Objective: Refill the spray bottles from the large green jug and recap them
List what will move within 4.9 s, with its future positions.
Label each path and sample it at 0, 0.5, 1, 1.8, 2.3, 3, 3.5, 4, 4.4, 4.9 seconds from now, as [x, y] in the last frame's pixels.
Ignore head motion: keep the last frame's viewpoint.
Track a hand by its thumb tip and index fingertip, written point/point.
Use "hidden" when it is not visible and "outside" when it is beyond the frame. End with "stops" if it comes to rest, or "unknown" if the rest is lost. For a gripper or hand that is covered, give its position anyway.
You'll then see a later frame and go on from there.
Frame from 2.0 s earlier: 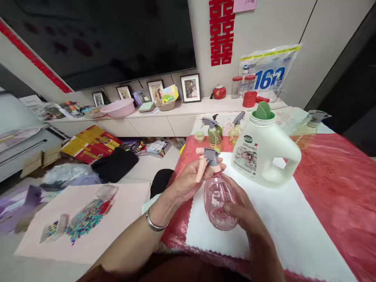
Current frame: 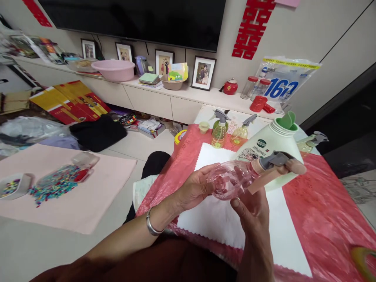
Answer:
pink spray bottle: [238, 177] [254, 190] [324, 203] [327, 173] [317, 166] [314, 169] stops
round yellow spray bottle: [239, 136] [239, 136] [239, 136] [239, 136] [239, 136] [239, 136] [239, 136] [239, 136] [239, 135] [254, 108]
grey spray head with tube: [248, 121] [248, 121] [248, 121] [248, 121] [248, 121] [248, 121] [248, 121] [248, 121] [249, 120] [263, 78]
left hand: [222, 186]/[224, 163] [220, 186]/[227, 167] [223, 185]/[225, 176] [216, 191]/[224, 189] [214, 191]/[224, 190] [214, 192]/[225, 191] [224, 160]/[235, 156] [251, 117]/[249, 110] [251, 122]/[245, 122] [259, 81]/[254, 87]
right hand: [232, 195]/[245, 167] [247, 203]/[264, 177] [308, 214]/[325, 201] [312, 172]/[351, 175] [315, 164]/[323, 165] [337, 180]/[340, 182] [320, 186]/[321, 185] [312, 184]/[313, 183] stops

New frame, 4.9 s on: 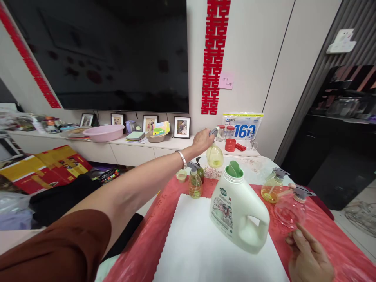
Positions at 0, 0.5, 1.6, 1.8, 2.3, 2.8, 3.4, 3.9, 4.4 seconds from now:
round yellow spray bottle: [215, 156] [188, 204] [197, 245] [197, 239] [200, 233] [198, 237] [220, 274] [216, 258] [212, 244]
grey spray head with tube: [214, 133] [186, 158] [181, 195] [180, 192] [178, 192] [175, 188] [157, 179] [187, 219] [191, 214]
left hand: [212, 136]/[211, 139] [187, 158]/[185, 165] [187, 214]/[191, 199] [186, 211]/[190, 196] [183, 205]/[186, 193] [180, 197]/[182, 189] [159, 180]/[161, 179] [189, 221]/[190, 225] [184, 225]/[184, 224]

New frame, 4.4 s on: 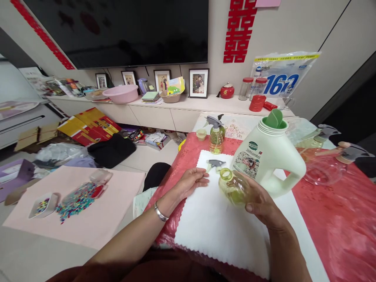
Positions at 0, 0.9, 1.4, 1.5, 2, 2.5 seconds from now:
round yellow spray bottle: [235, 187] [235, 180] [226, 186] stops
left hand: [207, 172]/[206, 172] [199, 167]/[205, 163] [234, 200]/[222, 170] stops
right hand: [247, 206]/[235, 172] [243, 198]/[236, 169] [233, 200]/[229, 174] [241, 203]/[236, 181] [295, 184]/[311, 171] [279, 169]/[292, 173]

